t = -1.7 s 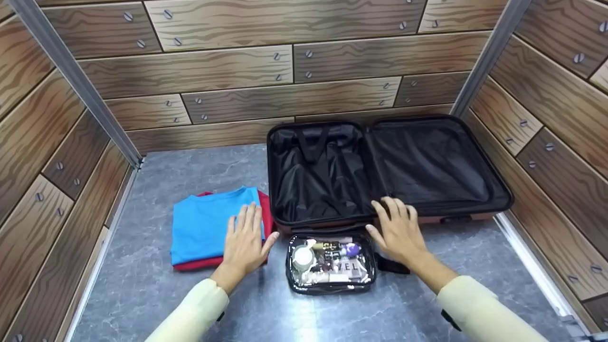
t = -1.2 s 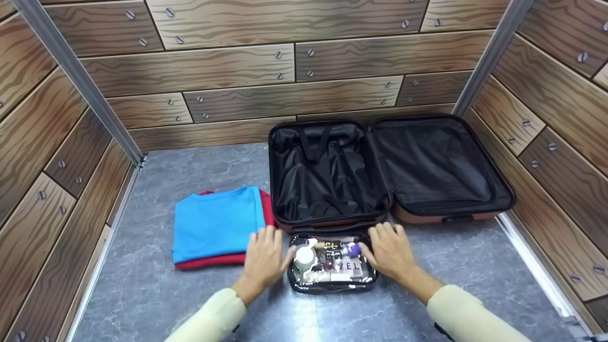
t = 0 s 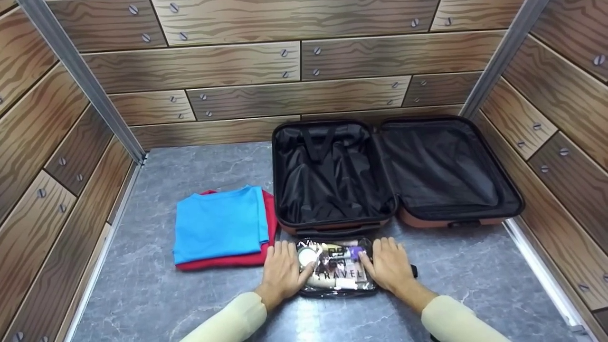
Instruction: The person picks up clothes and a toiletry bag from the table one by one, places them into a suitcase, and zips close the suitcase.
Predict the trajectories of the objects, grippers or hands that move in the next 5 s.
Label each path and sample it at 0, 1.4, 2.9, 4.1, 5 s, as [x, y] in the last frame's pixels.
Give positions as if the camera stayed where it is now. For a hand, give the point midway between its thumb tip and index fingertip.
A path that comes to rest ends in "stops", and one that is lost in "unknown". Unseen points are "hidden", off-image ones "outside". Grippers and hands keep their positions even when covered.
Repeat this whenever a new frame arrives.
clear toiletry bag: [335, 267] [335, 267] [336, 255] [332, 216] [331, 196]
left hand: [312, 259] [310, 254] [307, 248] [302, 209] [302, 186]
right hand: [376, 253] [375, 254] [379, 242] [377, 203] [375, 184]

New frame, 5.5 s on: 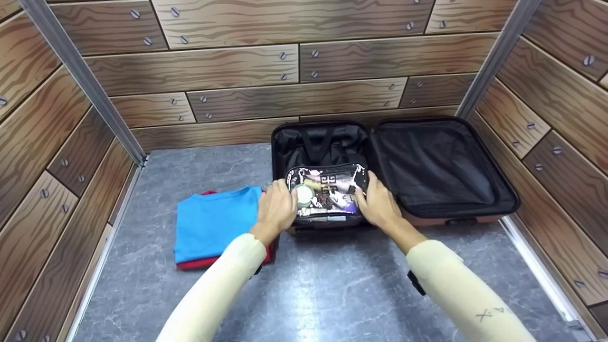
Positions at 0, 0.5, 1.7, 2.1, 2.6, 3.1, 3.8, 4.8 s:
left hand: [300, 192] [301, 197] [303, 198] [309, 205] [316, 212] [316, 215] stops
right hand: [371, 184] [367, 187] [359, 192] [355, 200] [345, 209] [343, 211] [340, 216] [337, 216]

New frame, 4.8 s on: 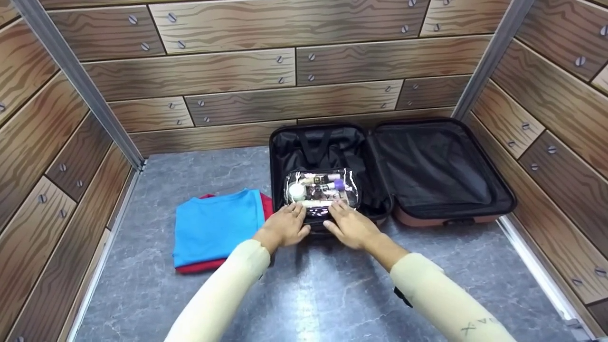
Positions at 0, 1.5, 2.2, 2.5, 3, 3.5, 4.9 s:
clear toiletry bag: [321, 191] [319, 176] [318, 172] [317, 167] [317, 163] [315, 160] [315, 158]
left hand: [316, 220] [317, 208] [317, 199] [317, 196] [316, 191] [315, 188] [280, 189]
right hand: [335, 218] [334, 205] stops

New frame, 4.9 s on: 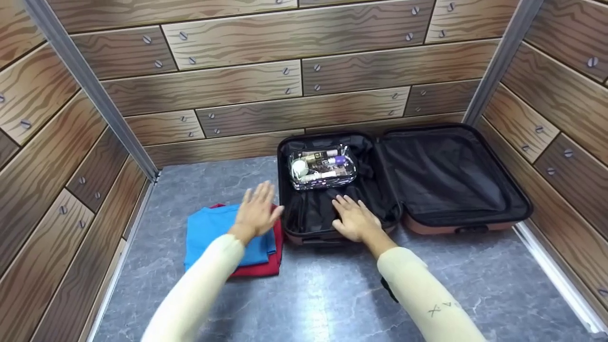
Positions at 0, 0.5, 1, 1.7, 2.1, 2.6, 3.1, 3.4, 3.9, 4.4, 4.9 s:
light blue folded shirt: [228, 236] [228, 236] [228, 236] [228, 236] [228, 236] [228, 236] [228, 236] [228, 234] [228, 231] [227, 227] [233, 207]
left hand: [288, 199] [231, 211] [231, 234] [233, 235] unknown
right hand: [342, 213] [343, 214] [344, 213] [288, 220] [254, 248] [256, 249] [259, 250] [258, 246] [258, 240] [259, 235] [269, 196]

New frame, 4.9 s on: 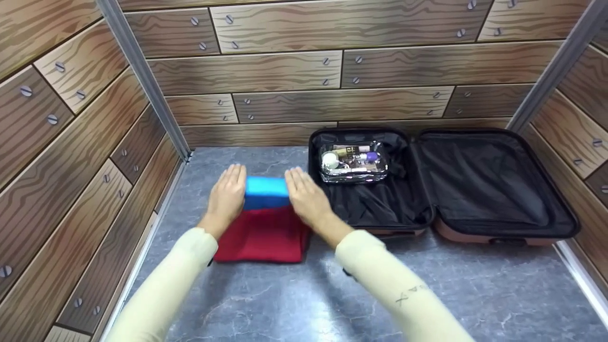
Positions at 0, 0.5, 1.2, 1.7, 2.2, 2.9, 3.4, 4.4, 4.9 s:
light blue folded shirt: [266, 193] [316, 157] [358, 169] [358, 198] [358, 201] stops
left hand: [252, 180] [298, 142] [341, 153] [340, 223] [342, 226] [349, 206] [351, 208] [339, 203] [278, 212]
right hand: [300, 185] [350, 145] [395, 150] [401, 221] [403, 228] [380, 205] [380, 205] [376, 197] [326, 203]

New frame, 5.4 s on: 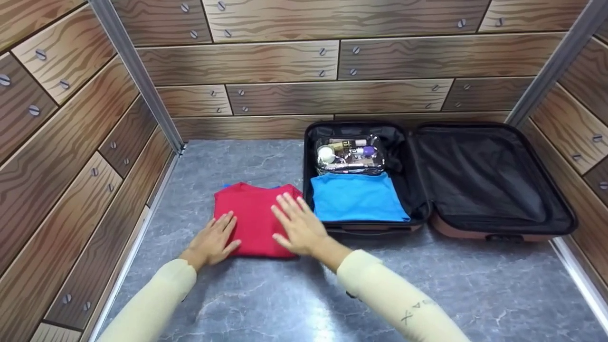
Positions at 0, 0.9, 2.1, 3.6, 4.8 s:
red folded shirt: [257, 220] [258, 218] [257, 214] [333, 154] [350, 180]
left hand: [251, 233] [255, 243] [253, 234] [314, 148] [337, 198]
right hand: [284, 223] [281, 244] [281, 234] [364, 137] [391, 177]

